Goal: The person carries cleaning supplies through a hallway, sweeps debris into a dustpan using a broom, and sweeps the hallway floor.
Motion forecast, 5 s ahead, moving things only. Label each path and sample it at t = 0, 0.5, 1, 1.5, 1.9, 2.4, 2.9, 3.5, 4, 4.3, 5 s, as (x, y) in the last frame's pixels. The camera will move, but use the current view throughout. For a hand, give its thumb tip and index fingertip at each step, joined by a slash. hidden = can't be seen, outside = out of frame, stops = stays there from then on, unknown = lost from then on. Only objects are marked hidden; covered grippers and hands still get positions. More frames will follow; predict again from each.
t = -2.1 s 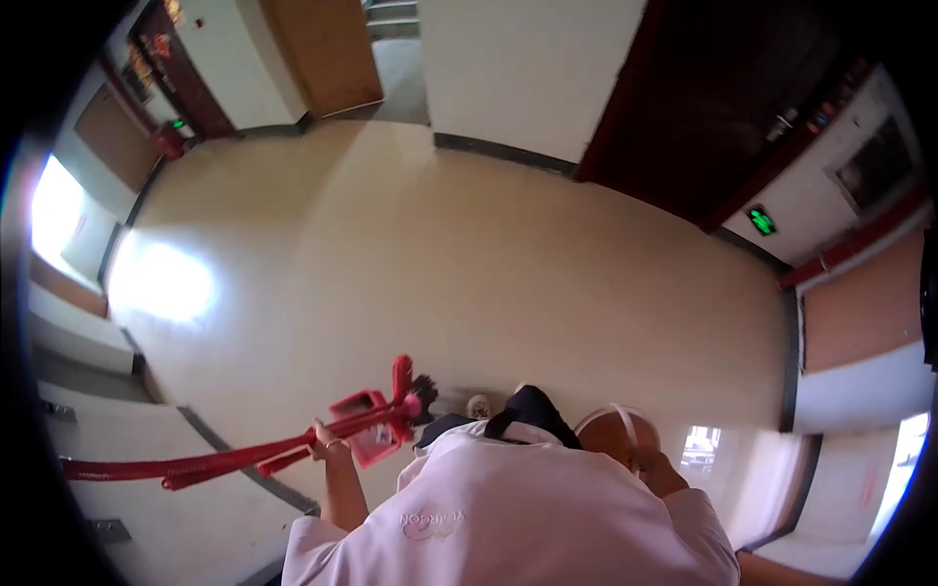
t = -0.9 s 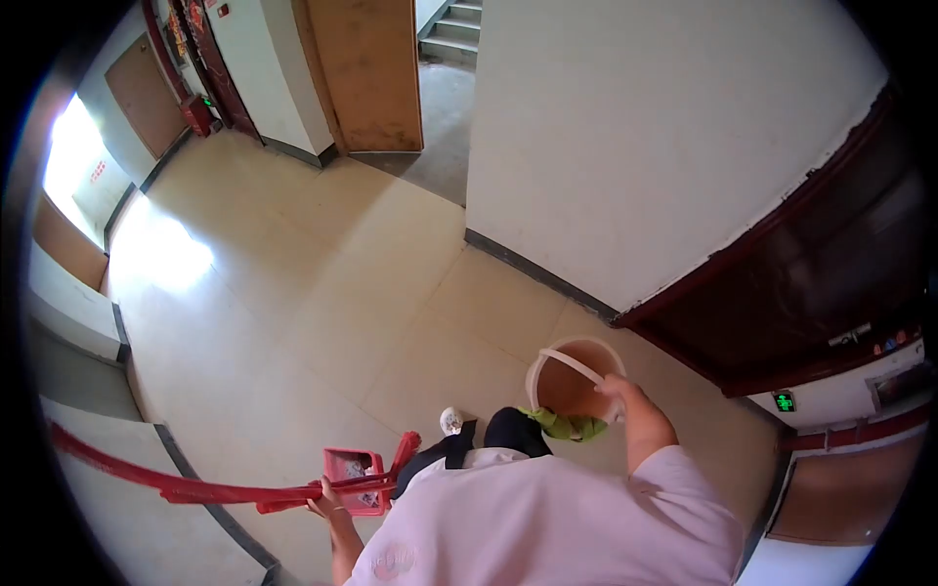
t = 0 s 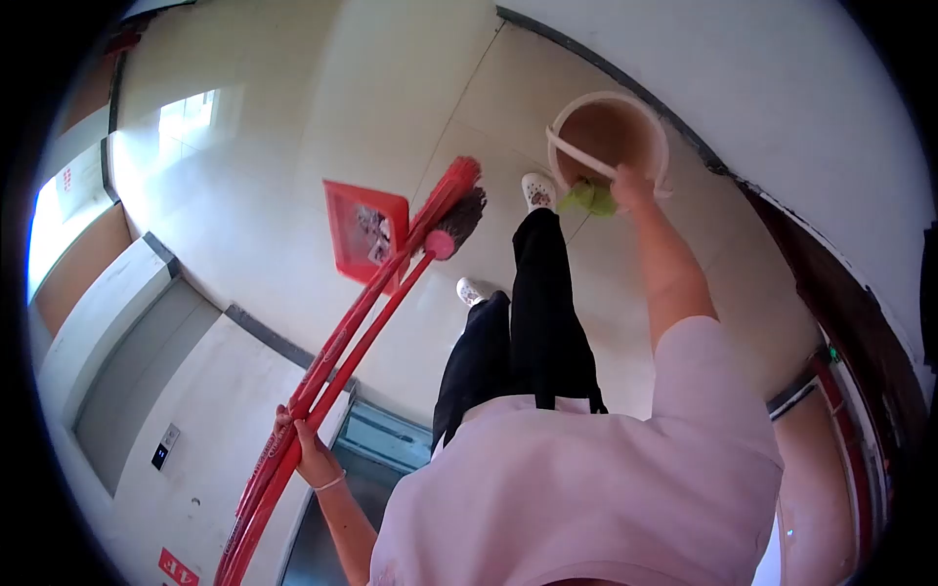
beige plastic bucket with green rag: (607, 151) (594, 127) stops
red long-handled dustpan: (368, 237) (357, 202) (326, 281) (346, 267) (359, 173) (406, 111) (409, 135) stops
red broom: (337, 347) (296, 393) (269, 410) (290, 388) (291, 371) (281, 375) (289, 386) (430, 320) (476, 468) (465, 481) (277, 489)
red-handled string mop: (325, 400) (288, 430) (278, 421) (294, 403) (296, 401) (283, 415) (284, 422) (292, 383) (265, 440) (264, 505) outside
left hand: (301, 421)/(290, 417) (322, 394)/(301, 393) (319, 402)/(305, 400) (315, 382)/(301, 379) (303, 376)/(290, 376) (292, 381)/(280, 379) (300, 382)/(286, 376) (299, 371)/(305, 369) (289, 465)/(293, 457) (305, 544)/(306, 534) outside
right hand: (619, 184)/(621, 175) (434, 239)/(419, 224) (322, 376)/(298, 348) (316, 322)/(314, 312) (319, 245)/(325, 233) (371, 156)/(379, 148) (313, 359)/(302, 352) (409, 322)/(408, 316) (475, 461)/(478, 460) (461, 485)/(466, 485) (275, 489)/(281, 487)

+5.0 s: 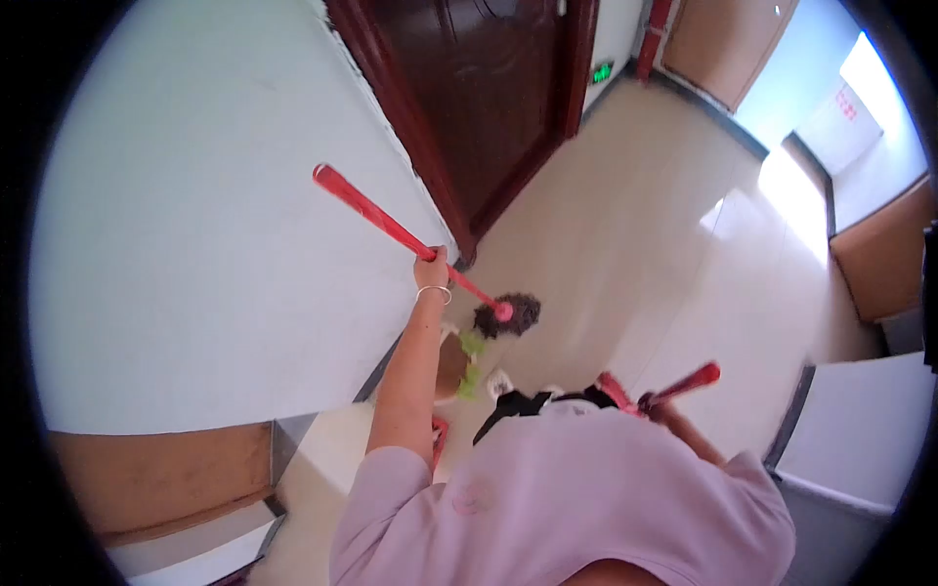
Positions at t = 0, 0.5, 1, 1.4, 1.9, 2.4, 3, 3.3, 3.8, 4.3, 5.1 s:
red long-handled dustpan: (438, 438) (438, 438) (438, 438) (438, 438) (353, 425) (362, 441) (329, 496) (276, 485) (204, 437) (174, 378) (169, 317)
red broom: (649, 401) (606, 302) (586, 286) (541, 346) (540, 360) (490, 381) (398, 404) (358, 402) (248, 386) (203, 343) (192, 293)
red-handled string mop: (431, 256) (422, 171) (422, 171) (422, 171) (422, 171) (422, 171) (422, 171) (422, 171) (422, 171) (422, 171) hidden
left hand: (443, 235)/(440, 241) (430, 178)/(418, 177) (454, 407)/(454, 412) (430, 445)/(435, 445) (340, 408)/(348, 401) (397, 474)/(398, 481) (347, 522)/(347, 524) (307, 525)/(312, 528) (218, 472)/(221, 476) (179, 399)/(182, 401) (169, 329)/(170, 329)
right hand: (638, 397)/(639, 393) (596, 313)/(599, 315) (573, 283)/(571, 289) (556, 316)/(557, 319) (551, 356)/(556, 359) (496, 374)/(500, 375) (403, 399)/(407, 399) (345, 406)/(347, 408) (246, 386)/(247, 389) (201, 345)/(202, 345) (190, 296)/(191, 295)

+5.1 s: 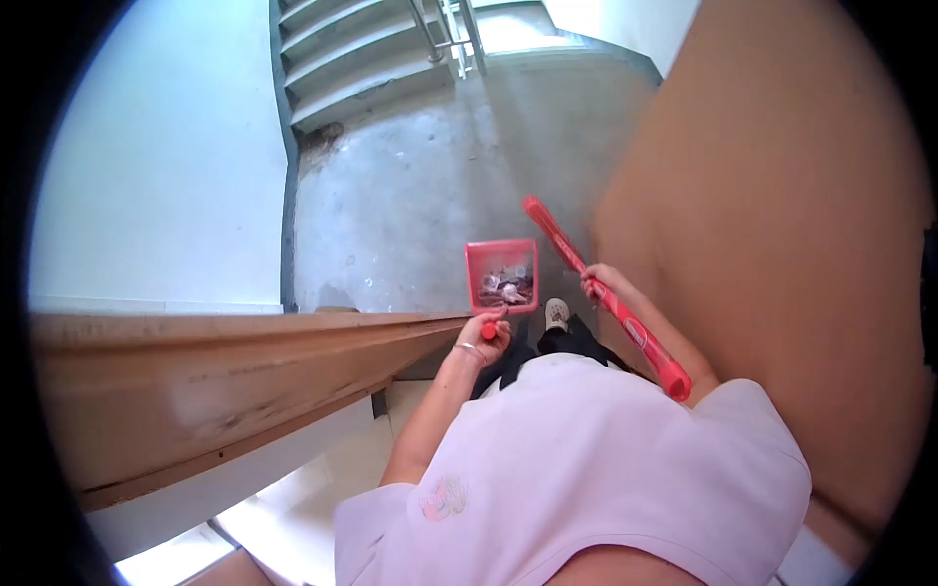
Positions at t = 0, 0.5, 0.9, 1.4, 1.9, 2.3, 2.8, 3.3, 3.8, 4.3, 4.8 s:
red long-handled dustpan: (503, 277) (428, 269) (456, 222) (474, 171) (464, 191) (459, 204) (453, 229) (461, 232) (459, 238) (449, 256) (440, 251)
red broom: (595, 286) (542, 262) (545, 192) (521, 140) (543, 216) (531, 170) (539, 242) (586, 203) (532, 249) (511, 278) (529, 218)
left hand: (499, 323)/(502, 325) (433, 290)/(433, 294) (458, 249)/(459, 255) (463, 204)/(466, 207) (471, 217)/(472, 219) (462, 242)/(465, 246) (459, 265)/(460, 269) (445, 287)/(444, 293) (441, 290)/(440, 296) (435, 300)/(436, 304) (438, 299)/(436, 304)
right hand: (586, 285)/(590, 287) (534, 245)/(540, 250) (536, 181)/(538, 185) (516, 132)/(517, 136) (566, 221)/(561, 228) (536, 170)/(535, 180) (562, 249)/(558, 256) (586, 204)/(587, 212) (548, 251)/(551, 260) (525, 277)/(527, 287) (537, 222)/(540, 231)

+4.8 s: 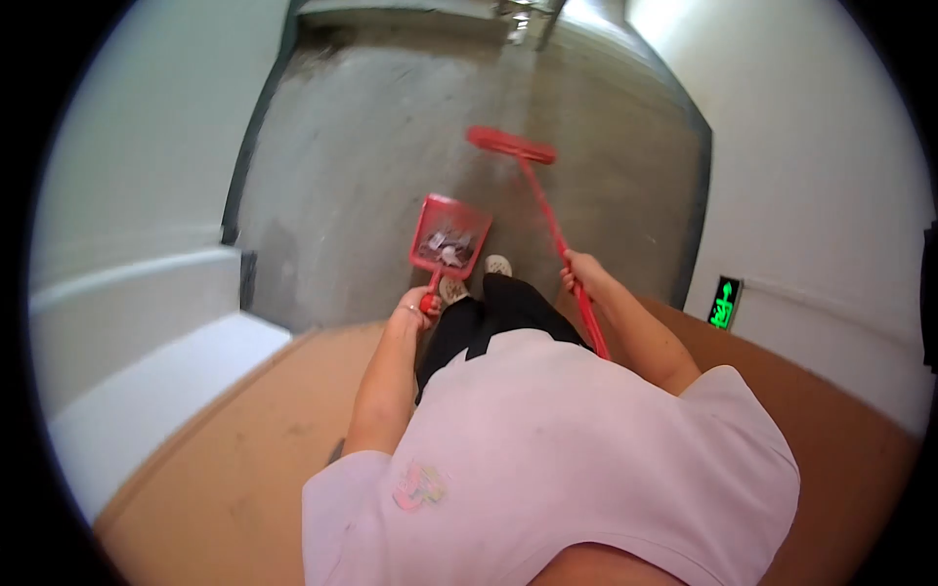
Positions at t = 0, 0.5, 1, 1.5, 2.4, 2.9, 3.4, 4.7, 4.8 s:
red long-handled dustpan: (448, 237) (455, 230) (461, 238) (457, 234) (454, 234) (452, 226) (435, 232) (407, 227) (405, 215)
red broom: (560, 245) (556, 244) (508, 335) (511, 306) (590, 274) (662, 252) (652, 265) (535, 164) (532, 156)
left hand: (433, 287)/(431, 294) (439, 296)/(440, 304) (427, 339)/(426, 346) (431, 305)/(431, 312) (448, 295)/(449, 301) (489, 244)/(493, 248) (447, 287)/(462, 286) (414, 218)/(418, 220) (408, 203)/(412, 205)
right hand: (566, 251)/(567, 262) (546, 240)/(555, 243) (500, 330)/(506, 336) (502, 299)/(508, 303) (584, 269)/(587, 270) (657, 245)/(648, 242) (651, 260)/(648, 257) (533, 160)/(533, 160) (531, 154)/(530, 155)

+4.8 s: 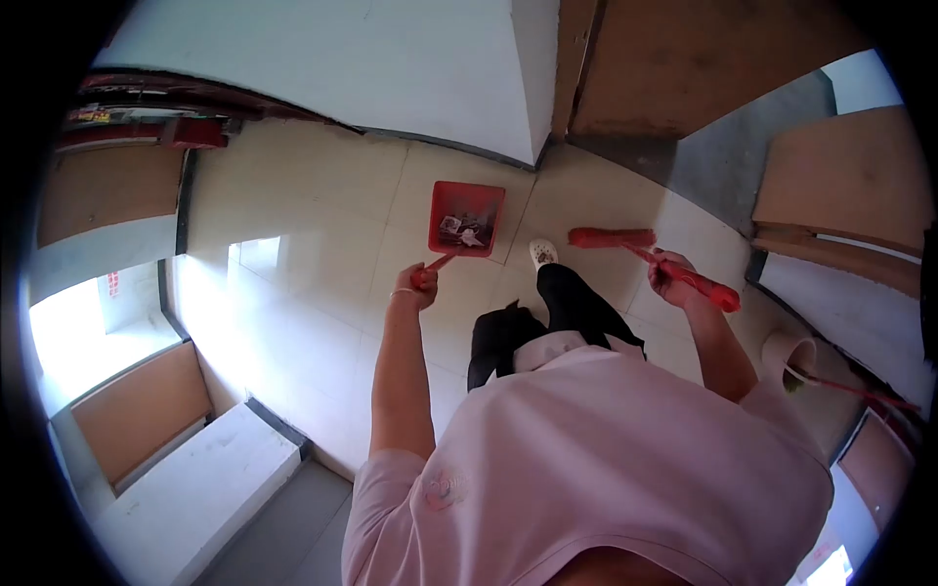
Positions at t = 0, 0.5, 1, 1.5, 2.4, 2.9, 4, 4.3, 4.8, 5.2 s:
red long-handled dustpan: (466, 221) (480, 189) (480, 173) (480, 173) (480, 173) (480, 173) (480, 173) (480, 173) hidden hidden
red broom: (663, 265) (656, 295) (564, 270) (319, 265) (268, 254) (225, 251) (228, 187) (219, 215) (203, 221) (206, 237)
left hand: (423, 264)/(429, 270) (423, 210)/(428, 213) (386, 326)/(395, 324) (401, 452)/(406, 445) (276, 382)/(281, 382) (241, 365)/(243, 363) (207, 314)/(213, 316) (208, 316)/(215, 318) (220, 343)/(230, 345) (223, 347)/(237, 348)
right hand: (662, 260)/(661, 259) (661, 296)/(659, 289) (562, 254)/(562, 257) (307, 243)/(305, 251) (268, 257)/(268, 258) (226, 251)/(225, 252) (230, 188)/(230, 195) (217, 227)/(219, 237) (207, 228)/(208, 233) (210, 235)/(209, 237)

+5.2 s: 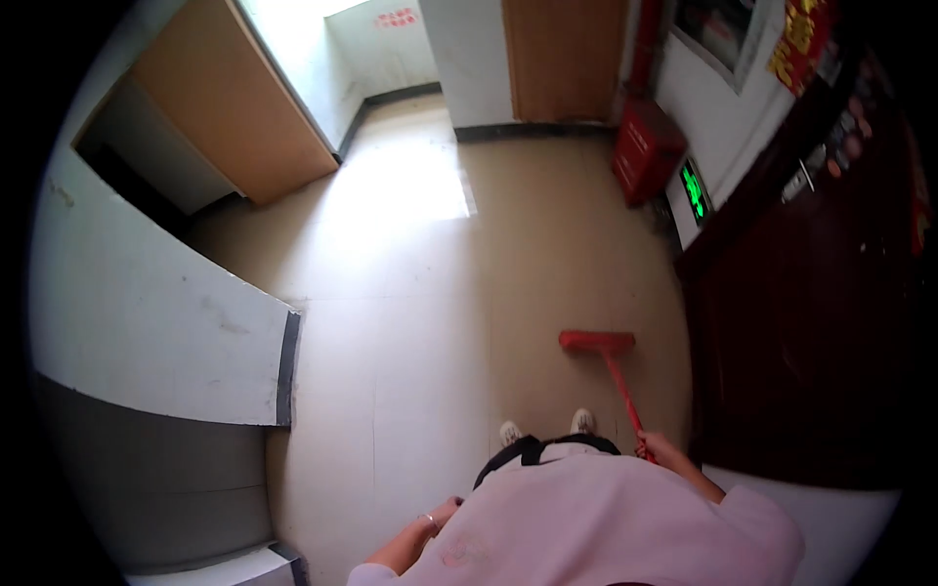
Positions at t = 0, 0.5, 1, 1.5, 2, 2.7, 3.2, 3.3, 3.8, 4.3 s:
red broom: (629, 406) (597, 376) (545, 261) (511, 219) (467, 192) (419, 166) (405, 162) (394, 159) (336, 142) (283, 143)
black smartphone: hidden hidden hidden (399, 374) (347, 307) (343, 282) hidden hidden hidden hidden
left hand: (474, 510)/(466, 504) (435, 433)/(434, 435) (402, 385)/(407, 396) (380, 377)/(402, 383) (333, 309)/(357, 312) (337, 282)/(346, 292) (335, 234)/(344, 241) (320, 231)/(331, 238) (283, 218)/(286, 224) (278, 133)/(276, 131)
right hand: (638, 430)/(640, 441) (609, 389)/(609, 394) (540, 252)/(541, 253) (518, 202)/(510, 216) (473, 171)/(469, 182) (420, 154)/(422, 152) (406, 154)/(409, 153) (394, 153)/(395, 152) (336, 135)/(335, 134) (289, 154)/(287, 157)

